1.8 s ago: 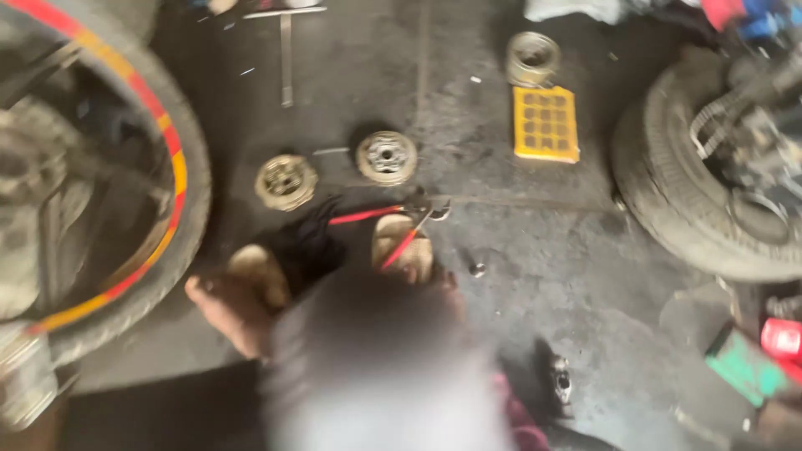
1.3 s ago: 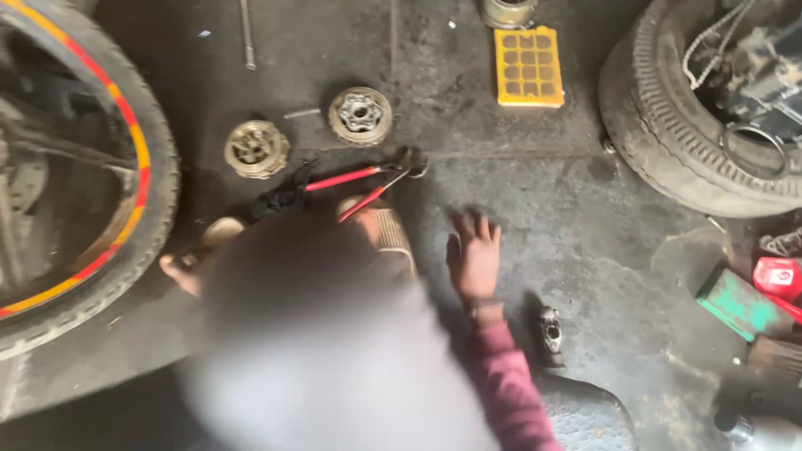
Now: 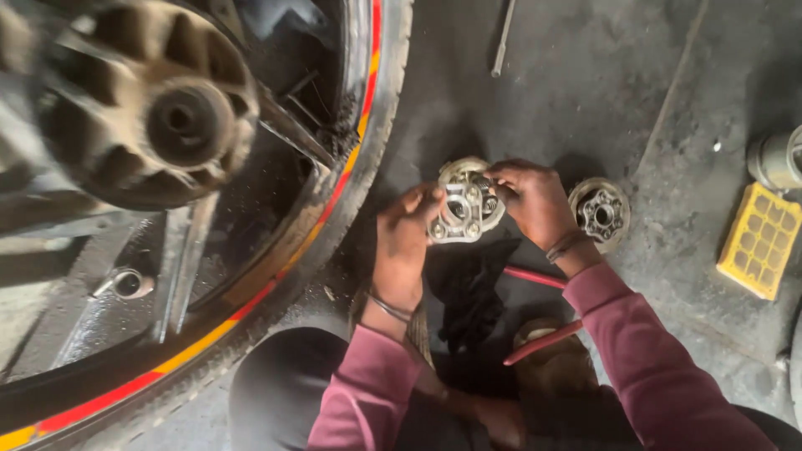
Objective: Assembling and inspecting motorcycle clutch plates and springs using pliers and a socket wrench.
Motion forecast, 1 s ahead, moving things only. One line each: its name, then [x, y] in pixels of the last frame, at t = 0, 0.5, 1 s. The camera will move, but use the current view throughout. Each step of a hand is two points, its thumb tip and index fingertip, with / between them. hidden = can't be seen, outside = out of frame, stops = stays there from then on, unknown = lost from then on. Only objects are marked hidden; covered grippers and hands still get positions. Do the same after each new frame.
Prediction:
square metal clutch lifter plate: [459, 210] [481, 180] [476, 185]
left hand: [434, 192]/[444, 188] [475, 166]/[473, 157] [474, 177]/[464, 170]
right hand: [491, 189]/[486, 172] [514, 172]/[498, 172] [497, 199]/[491, 185]

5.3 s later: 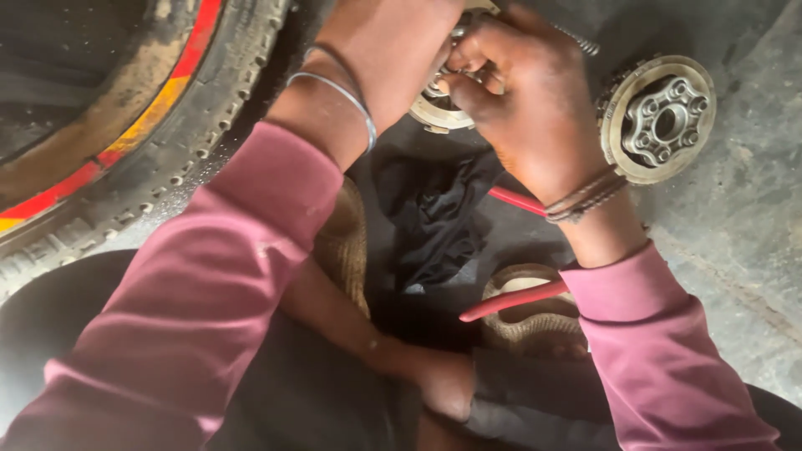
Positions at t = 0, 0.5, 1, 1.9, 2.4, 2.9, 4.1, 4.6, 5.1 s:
square metal clutch lifter plate: [449, 65] hidden hidden hidden [469, 73] [475, 74] hidden hidden hidden
right hand: [453, 80]/[459, 72] [444, 90]/[441, 75] [433, 86]/[427, 66] [596, 104]/[594, 105] unknown

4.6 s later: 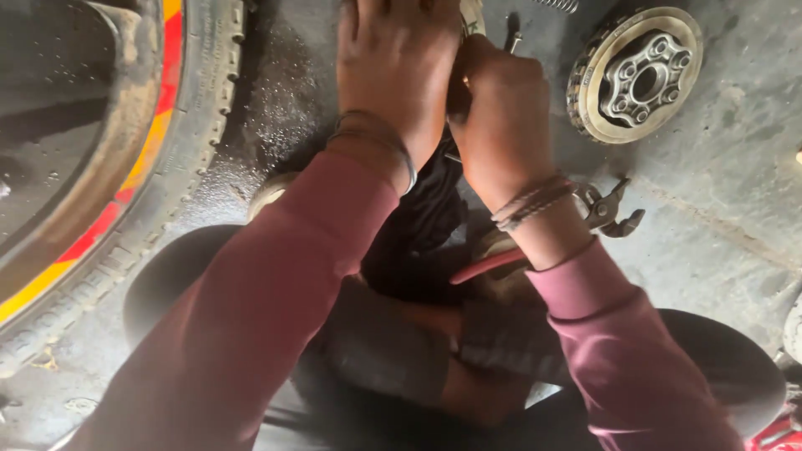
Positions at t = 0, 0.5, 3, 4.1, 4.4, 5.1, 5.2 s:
left hand: [432, 51]/outside [453, 74]/[448, 58] [434, 56]/[435, 42] [439, 70]/outside [436, 60]/[447, 12] [439, 94]/[480, 45] [439, 85]/[473, 34]
right hand: [458, 75]/[454, 61] [456, 66]/[466, 88] [473, 79]/[459, 73] [450, 91]/[455, 91] [582, 166]/[575, 195] [661, 236]/[644, 243] [670, 250]/[645, 246]

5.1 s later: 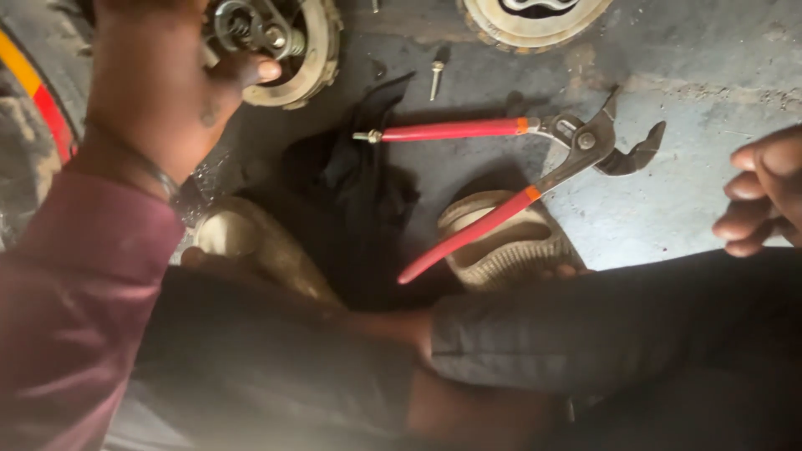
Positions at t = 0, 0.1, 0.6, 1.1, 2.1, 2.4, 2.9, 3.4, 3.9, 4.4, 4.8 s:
square metal clutch lifter plate: [244, 28] [242, 25] [261, 49] [286, 59] [282, 27] [277, 167] [384, 192] [388, 198] [393, 189] [389, 184] [387, 179]
round clutch assembly with star-shaped plate: [533, 10] [533, 10] [533, 10] [533, 10] [533, 10] [533, 10] [533, 10] [533, 10] [533, 10] [517, 33] [263, 259]
left hand: [260, 71]/outside [265, 62]/outside [269, 55]/outside [273, 67]/[261, 5] [260, 77]/outside [270, 240]/[192, 148] [370, 252]/[347, 188] [373, 258]/[367, 210] [372, 212]/[369, 194] [322, 199]/[312, 159] [174, 295]/[227, 176]
right hand: [767, 159]/[748, 178] [790, 176]/[749, 181] [728, 219]/[721, 207] [595, 149]/[598, 141] [573, 163]/[584, 136] [580, 187]/[583, 159] [508, 269]/[521, 236] [508, 261]/[519, 224] [534, 106]/[579, 29] [452, 75]/outside outside

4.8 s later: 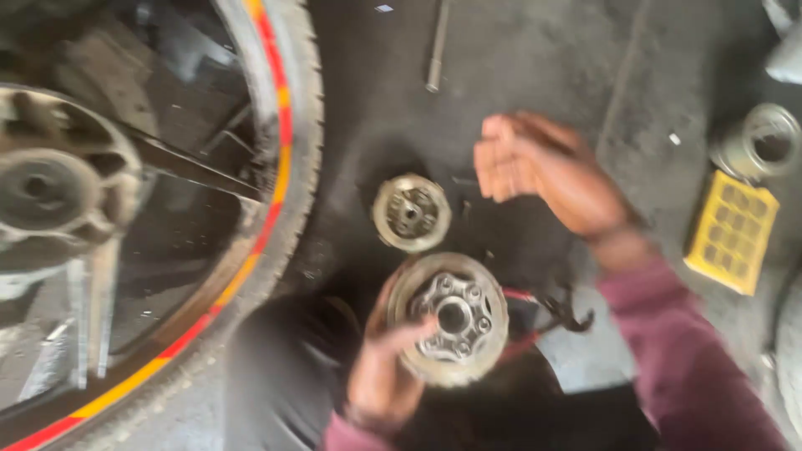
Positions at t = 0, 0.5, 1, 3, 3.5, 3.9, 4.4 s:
round clutch assembly with star-shaped plate: [449, 318] [443, 328] [439, 337] outside [493, 442] [496, 447] outside
T-handle socket wrench: [440, 40] outside [689, 155] hidden outside outside outside
right hand: [512, 133]/[490, 134] [426, 81]/[441, 68] [609, 345]/[603, 321] unknown

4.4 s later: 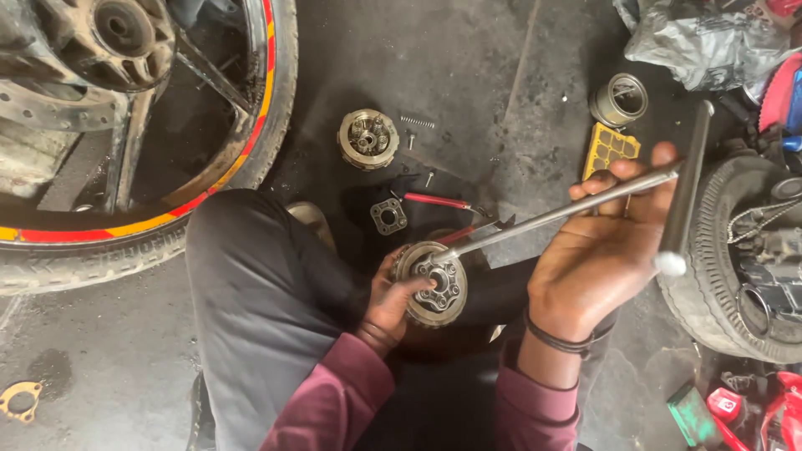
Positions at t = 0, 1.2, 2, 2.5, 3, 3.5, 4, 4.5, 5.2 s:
round clutch assembly with star-shaped plate: [430, 283] [429, 273] [429, 275] [424, 234] [427, 241] [430, 237] [430, 236] [430, 206] [414, 201]
T-handle socket wrench: [576, 207] [578, 193] [573, 190] [549, 167] [543, 156] [533, 136] [541, 161] [537, 158] [506, 170]
left hand: [429, 283]/[415, 246] [425, 273]/[411, 238] [425, 274]/[412, 237] [416, 226]/[406, 200] [418, 231]/[413, 206] [421, 228]/[417, 203] [408, 197]/[433, 208] [413, 175]/[416, 177] [399, 174]/[399, 176]
right hand: [711, 215]/[659, 161] [683, 181]/[653, 145] [727, 176]/[666, 139] [603, 108]/[650, 76] [614, 133]/[571, 122] [590, 110]/[608, 73] [607, 138]/[623, 113] [695, 156]/[619, 148] [621, 129]/[581, 167]

